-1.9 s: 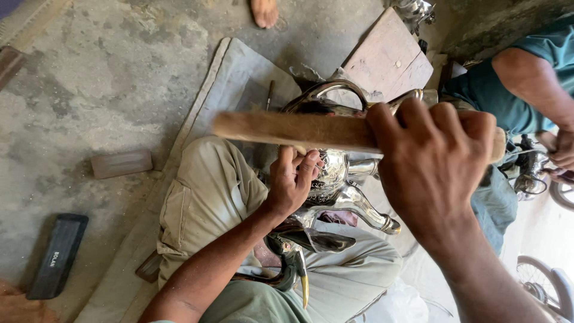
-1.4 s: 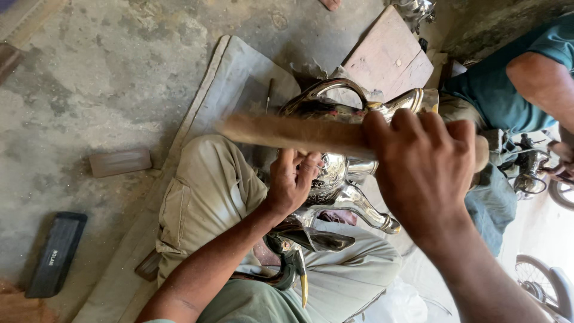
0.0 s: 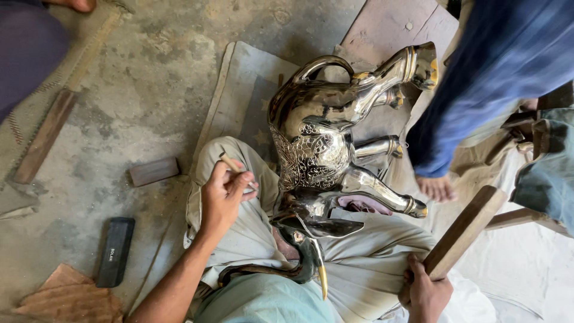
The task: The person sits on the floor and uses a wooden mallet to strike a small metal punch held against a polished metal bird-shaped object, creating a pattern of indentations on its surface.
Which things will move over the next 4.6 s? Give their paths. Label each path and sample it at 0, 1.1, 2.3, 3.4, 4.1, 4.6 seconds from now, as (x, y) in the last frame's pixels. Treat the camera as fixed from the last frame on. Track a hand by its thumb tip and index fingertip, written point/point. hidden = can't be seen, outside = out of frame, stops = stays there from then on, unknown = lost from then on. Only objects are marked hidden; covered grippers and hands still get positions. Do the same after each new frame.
wooden mallet stick: (453, 244) (366, 130) (336, 127) (329, 143) (356, 168) (382, 112)
small metal punch: (237, 170) (305, 155) hidden hidden (303, 167) (301, 140)
left hand: (247, 174)/(242, 168) (320, 161)/(312, 154) (314, 164)/(310, 153) (315, 167)/(311, 155) (312, 165)/(306, 159) (315, 145)/(306, 140)
right hand: (413, 255)/(415, 263) (404, 191)/(428, 170) (395, 180)/(406, 173) (410, 176)/(409, 173) (411, 181)/(416, 181) (419, 182)/(434, 131)

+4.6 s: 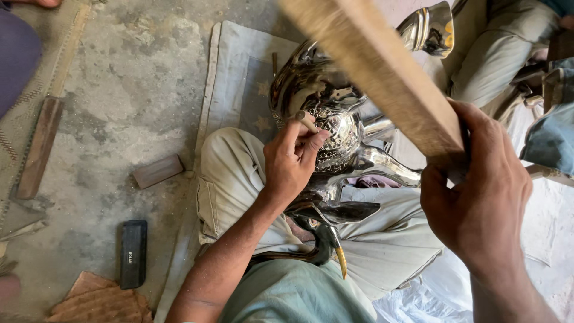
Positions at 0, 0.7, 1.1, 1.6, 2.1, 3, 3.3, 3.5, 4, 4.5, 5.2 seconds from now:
wooden mallet stick: (399, 90) (344, 108) (329, 81) (325, 98) (355, 119) (347, 108) (371, 129) (376, 131) (361, 122) (364, 66) (339, 80)
small metal punch: (311, 127) (317, 131) (312, 124) (315, 128) (316, 130) (318, 133) (318, 137) (318, 135) (314, 129) (310, 122) (312, 119)
right hand: (442, 160)/(458, 106) (439, 133)/(431, 105) (424, 129)/(428, 97) (435, 126)/(430, 95) (437, 129)/(425, 112) (440, 142)/(435, 126) (446, 147)/(438, 135) (445, 154)/(442, 137) (450, 155)/(439, 127) (476, 124)/(469, 91) (436, 101)/(428, 92)

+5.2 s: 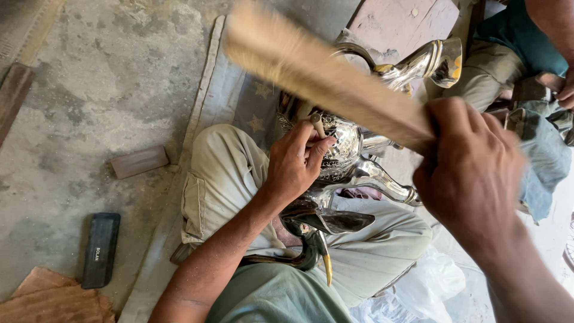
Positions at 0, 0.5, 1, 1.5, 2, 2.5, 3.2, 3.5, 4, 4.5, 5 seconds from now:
wooden mallet stick: (354, 94) (378, 129) (394, 142) (393, 108) (374, 129) (381, 117) (413, 115) (380, 161) (378, 158) (415, 118) (350, 131)
small metal punch: (320, 128) (321, 133) (323, 134) (322, 149) (324, 146) (326, 145) (327, 148) (327, 152) (326, 151) (322, 130) (313, 119)
left hand: (333, 139)/(321, 134) (332, 139)/(322, 136) (332, 143)/(323, 140) (332, 156)/(325, 148) (339, 154)/(330, 147) (343, 152)/(335, 142) (339, 153)/(333, 143) (340, 153)/(335, 145) (342, 153)/(341, 138) (337, 139)/(330, 123) (342, 142)/(333, 130)
right hand: (444, 127)/(438, 117) (452, 163)/(443, 133) (445, 176)/(444, 146) (410, 169)/(433, 145) (418, 167)/(421, 141) (410, 163)/(416, 140) (399, 174)/(427, 164) (404, 172)/(416, 175) (408, 185)/(423, 179) (411, 176)/(450, 154) (409, 164)/(416, 142)

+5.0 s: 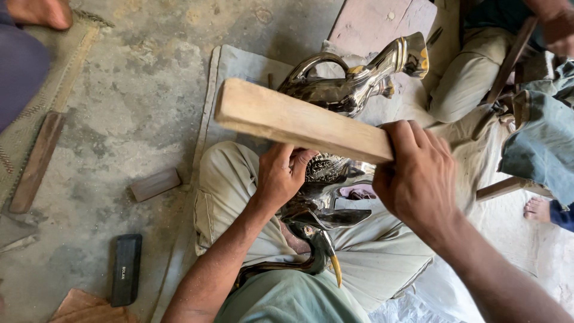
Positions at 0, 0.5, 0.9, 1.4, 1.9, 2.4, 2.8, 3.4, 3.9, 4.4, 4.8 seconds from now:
wooden mallet stick: (327, 132) (439, 69) (384, 78) (355, 67) (437, 57) (373, 85) (343, 76) (359, 84) (326, 86) (293, 70) (349, 88)
small metal punch: (294, 125) (284, 117) (297, 108) (312, 101) (305, 102) (297, 103) (293, 119) (296, 118) (295, 118) (292, 117) (296, 120)
left hand: (322, 143)/(313, 133) (306, 126)/(288, 107) (317, 111)/(306, 105) (329, 107)/(316, 97) (343, 117)/(342, 96) (314, 110)/(308, 98) (314, 115)/(302, 105) (311, 115)/(302, 113) (311, 115)/(303, 117) (307, 113)/(299, 115) (312, 116)/(305, 117)
right hand: (387, 156)/(390, 134) (412, 155)/(425, 118) (432, 132)/(438, 82) (421, 91)/(416, 66) (439, 129)/(453, 102) (438, 102)/(427, 82) (415, 110)/(404, 63) (379, 57)/(379, 66) (376, 72)/(370, 66) (368, 72)/(363, 66) (368, 67)/(370, 70)

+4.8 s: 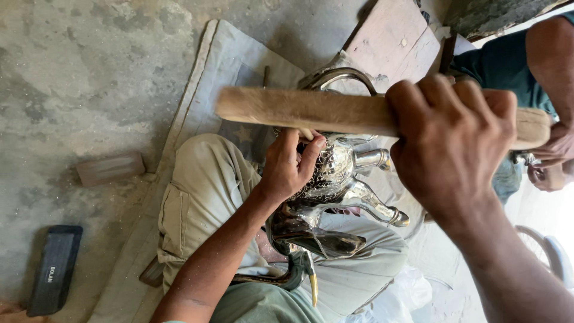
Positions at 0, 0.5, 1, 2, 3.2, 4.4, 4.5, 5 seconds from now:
wooden mallet stick: (377, 116) (377, 113) (358, 112) (365, 137) (421, 237) (406, 159) (388, 178) (408, 156)
small metal punch: (308, 134) (308, 134) (307, 135) (279, 131) (342, 159) stops
polished metal elephant figurine: (326, 166) (326, 166) (326, 166) (326, 166) (344, 183) (352, 188) stops
left hand: (327, 134)/(318, 132) (324, 138)/(314, 135) (321, 139)/(313, 135) (297, 136)/(290, 132) (346, 172)/(346, 150) (345, 170)/(338, 158) (344, 170)/(341, 155) (345, 173)/(348, 155)
right hand: (403, 100)/(406, 104) (409, 103)/(408, 103) (405, 112)/(397, 106) (422, 157)/(418, 153) (382, 260)/(389, 264) (398, 215)/(416, 203) (395, 214)/(406, 203) (396, 211)/(416, 198)

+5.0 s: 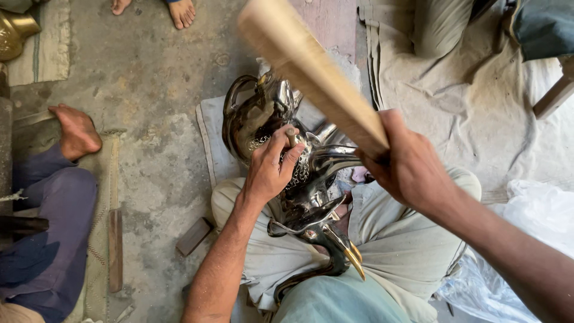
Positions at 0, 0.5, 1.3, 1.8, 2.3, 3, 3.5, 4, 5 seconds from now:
wooden mallet stick: (330, 94) (343, 95) (335, 103) (401, 140) (350, 160) (460, 149) (445, 146) (390, 156) (363, 136)
small metal punch: (292, 138) (294, 142) (296, 146) (313, 146) (314, 156) (316, 153) (316, 153) (315, 153) (300, 162)
left hand: (300, 146)/(294, 130) (302, 149)/(295, 136) (302, 152)/(297, 141) (315, 163)/(318, 141) (315, 168)/(322, 145) (313, 169)/(319, 148) (311, 170)/(318, 149) (311, 171)/(320, 150) (304, 174)/(305, 156)
right hand: (364, 148)/(373, 123) (363, 154)/(378, 131) (368, 168)/(384, 145) (381, 199)/(405, 199) (370, 200)/(389, 195) (378, 189)/(390, 189) (375, 192)/(393, 189) (368, 194)/(383, 193) (373, 196)/(388, 176)

